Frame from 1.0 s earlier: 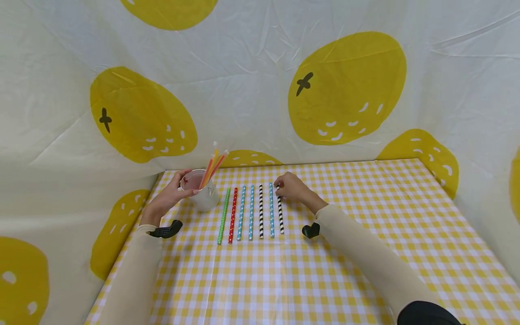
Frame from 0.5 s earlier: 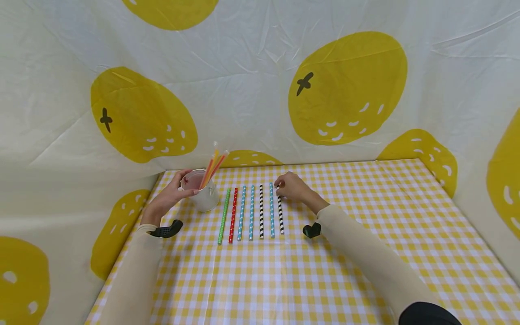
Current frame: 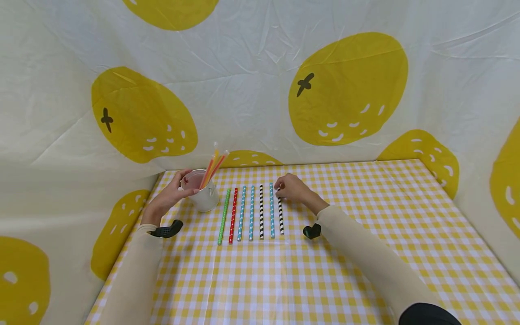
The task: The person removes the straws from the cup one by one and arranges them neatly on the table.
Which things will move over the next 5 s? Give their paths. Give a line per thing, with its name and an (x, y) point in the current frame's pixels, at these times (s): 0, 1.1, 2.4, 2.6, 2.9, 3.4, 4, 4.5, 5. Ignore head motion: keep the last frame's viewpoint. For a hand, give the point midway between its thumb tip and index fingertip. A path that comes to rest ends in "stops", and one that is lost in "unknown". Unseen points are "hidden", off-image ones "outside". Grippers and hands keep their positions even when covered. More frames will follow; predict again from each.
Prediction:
red wrapped straw: (214, 172) (214, 172) (214, 172) (214, 172) (213, 175) (213, 176) (217, 171) (230, 158) (243, 149)
right hand: (281, 192) (281, 187) (231, 170) (225, 169) (222, 174) (221, 175) (228, 164) (241, 145) (259, 137)

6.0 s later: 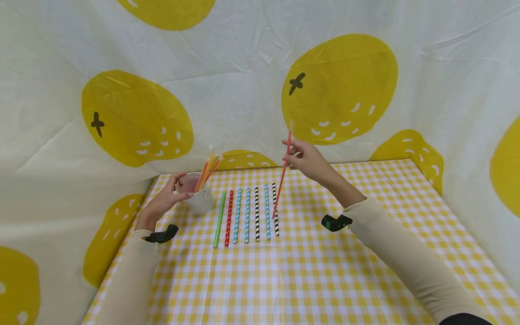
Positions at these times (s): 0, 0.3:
red wrapped straw: (283, 174) (300, 186)
right hand: (287, 149) (302, 156)

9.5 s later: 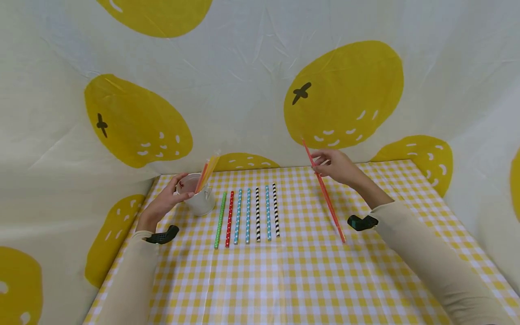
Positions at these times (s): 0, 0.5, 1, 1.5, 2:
red wrapped straw: (322, 186) (340, 195) (338, 204) stops
right hand: (317, 161) (337, 173) (340, 187) (340, 189) (340, 185)

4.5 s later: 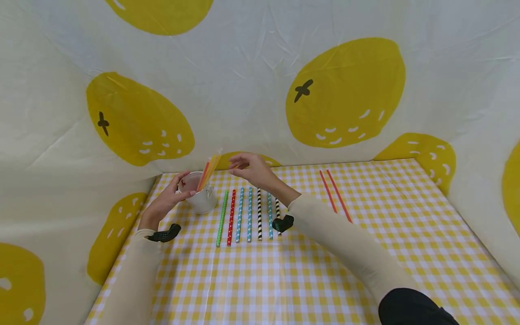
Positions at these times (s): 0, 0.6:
right hand: (233, 167) (215, 177)

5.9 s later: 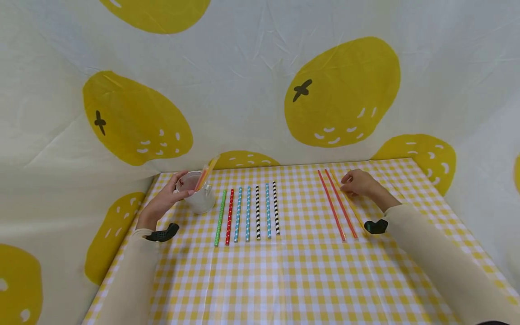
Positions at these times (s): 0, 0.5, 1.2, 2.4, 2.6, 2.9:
right hand: (348, 186) (350, 186) (348, 186) (330, 172) (321, 169) (307, 168)

